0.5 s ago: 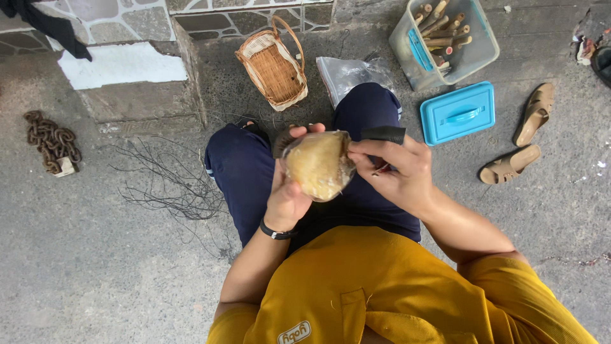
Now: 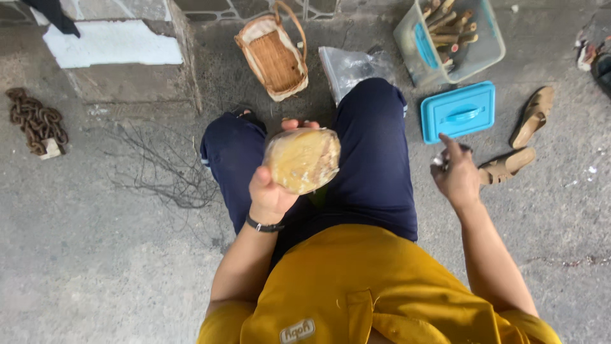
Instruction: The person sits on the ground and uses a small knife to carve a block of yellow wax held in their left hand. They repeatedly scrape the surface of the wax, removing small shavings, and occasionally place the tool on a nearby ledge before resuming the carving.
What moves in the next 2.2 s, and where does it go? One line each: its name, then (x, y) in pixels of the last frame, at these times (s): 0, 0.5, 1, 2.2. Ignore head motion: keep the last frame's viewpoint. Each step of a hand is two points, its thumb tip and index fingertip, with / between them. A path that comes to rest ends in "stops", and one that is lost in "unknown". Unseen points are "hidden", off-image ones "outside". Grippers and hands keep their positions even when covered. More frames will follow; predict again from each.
yellow wax block: (303, 161) (319, 176) (283, 149) (306, 163)
small red-handled knife: (441, 161) (383, 156) (452, 128) (365, 142)
left hand: (257, 171)/(295, 121) (286, 191)/(315, 131) (239, 158)/(276, 114) (276, 200)/(293, 122)
right hand: (432, 163)/(437, 142) (347, 153)/(345, 145) (420, 112)/(433, 121) (356, 150)/(346, 136)

